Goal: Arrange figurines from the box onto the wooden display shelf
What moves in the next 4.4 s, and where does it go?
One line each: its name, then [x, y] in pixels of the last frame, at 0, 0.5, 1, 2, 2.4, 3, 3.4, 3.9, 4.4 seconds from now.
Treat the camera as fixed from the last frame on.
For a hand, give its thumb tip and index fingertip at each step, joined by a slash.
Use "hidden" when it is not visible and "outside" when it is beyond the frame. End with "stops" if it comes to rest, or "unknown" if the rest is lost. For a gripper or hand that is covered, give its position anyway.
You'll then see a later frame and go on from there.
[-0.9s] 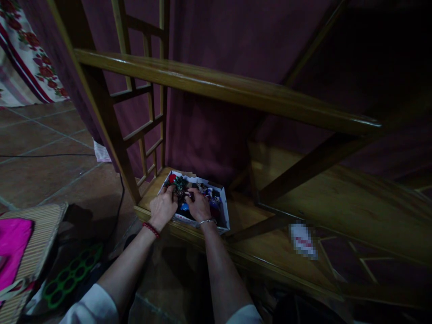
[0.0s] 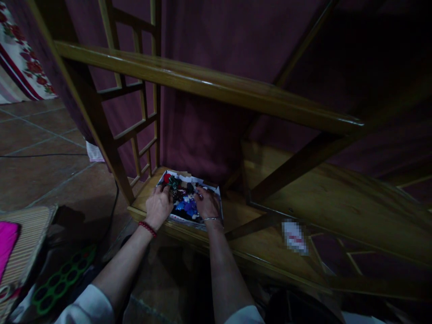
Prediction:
left hand: [171, 194]/[171, 187] [184, 200]/[190, 196] [187, 201]/[195, 195] [197, 204]/[197, 194] [192, 203]/[193, 199] [187, 199]/[192, 198] [189, 199]/[192, 191] stops
right hand: [196, 194]/[196, 188] [199, 192]/[196, 190] [206, 187]/[204, 185] [209, 187]/[208, 186] [198, 189]/[197, 188] [204, 191]/[201, 188] [205, 200]/[203, 193] [204, 203]/[202, 198] [203, 205]/[201, 199]

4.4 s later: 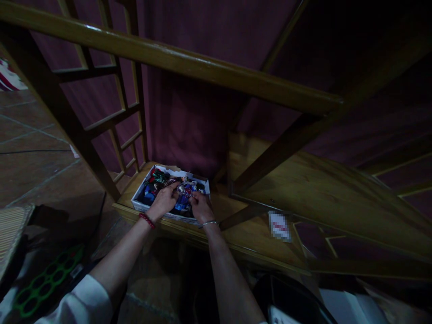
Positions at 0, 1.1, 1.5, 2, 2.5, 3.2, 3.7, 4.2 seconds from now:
left hand: [178, 192]/[180, 182] [184, 200]/[180, 188] [182, 201]/[179, 188] [182, 197]/[181, 183] [182, 191]/[182, 180] [185, 187]/[185, 179] [188, 188]/[186, 183] [190, 193]/[188, 189]
right hand: [191, 198]/[189, 193] [192, 193]/[193, 185] [190, 188]/[193, 184] [191, 189]/[191, 184] [189, 191]/[192, 182] [193, 194]/[187, 194] [193, 195]/[189, 195] [195, 195]/[192, 191]

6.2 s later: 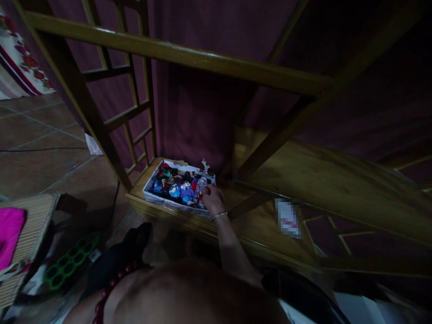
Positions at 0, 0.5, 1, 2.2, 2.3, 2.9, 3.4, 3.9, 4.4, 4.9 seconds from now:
silver antlered figurine: [203, 178] [202, 178] [206, 169] [196, 179] [196, 180] [197, 179] [196, 181] [195, 181] [194, 179] [189, 177]
right hand: [206, 189]/[201, 192] [204, 189]/[200, 190] [204, 187]/[202, 187] [200, 190]/[199, 184] [201, 189]/[199, 183] [201, 188]/[197, 183] [201, 189]/[196, 182] [200, 188]/[195, 183] [199, 188]/[194, 184] [199, 185]/[198, 185]

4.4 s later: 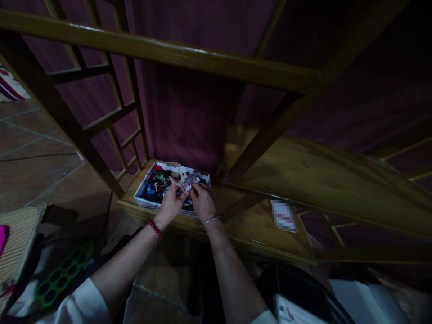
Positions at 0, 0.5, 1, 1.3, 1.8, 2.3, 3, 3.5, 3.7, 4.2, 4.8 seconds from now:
silver antlered figurine: [187, 181] [182, 179] [185, 179] [188, 179] [186, 176] [186, 175] [186, 175] [185, 175] [186, 175] [186, 177] [181, 191]
left hand: [187, 192]/[185, 185] [185, 189]/[184, 184] [186, 191]/[186, 184] [187, 190]/[187, 182] [185, 185]/[184, 179] [183, 184]/[184, 179] [186, 186]/[186, 180] [187, 187]/[185, 178] [188, 187]/[186, 177] [189, 187]/[188, 178] [179, 215]/[180, 195]
right hand: [192, 189]/[187, 185] [191, 187]/[191, 187] [200, 185]/[194, 176] [197, 186]/[191, 181] [195, 185]/[190, 181] [194, 184]/[190, 179] [196, 184]/[194, 179] [195, 186]/[191, 175] [193, 186]/[190, 175] [190, 188]/[188, 188] [189, 210]/[183, 208]

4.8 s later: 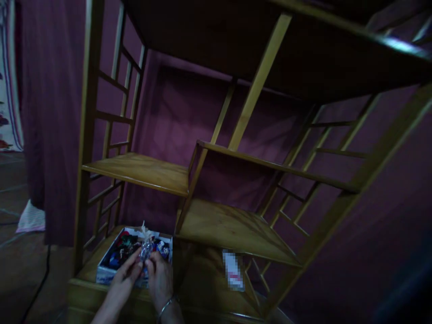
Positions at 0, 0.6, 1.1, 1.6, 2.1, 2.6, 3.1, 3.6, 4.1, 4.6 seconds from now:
silver antlered figurine: [146, 244] [143, 286] [187, 294] [216, 289] [278, 245] [331, 209] [292, 235] [285, 247] outside outside
left hand: [143, 259]/[144, 249] outside/[143, 286] outside outside [293, 323]/[269, 272] [354, 270]/[326, 233] [306, 291]/[286, 258] [302, 301]/[283, 272] outside outside
right hand: [150, 261]/[145, 261] [149, 319]/[143, 312] outside outside/[207, 317] [277, 297]/[263, 282] [324, 250]/[311, 240] [290, 275]/[280, 265] [287, 288]/[276, 275] outside outside

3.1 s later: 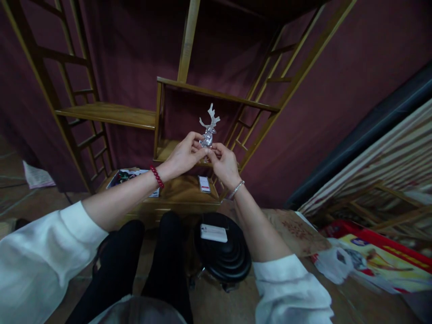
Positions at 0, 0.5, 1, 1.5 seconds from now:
silver antlered figurine: [209, 130] [209, 140] [181, 172] [146, 179]
left hand: [208, 151]/[205, 142] [210, 159]/[206, 152] [182, 190]/[180, 177] [147, 201]/[149, 187]
right hand: [206, 149]/[206, 149] [208, 159]/[207, 158] [180, 192]/[181, 188] [141, 206]/[146, 201]

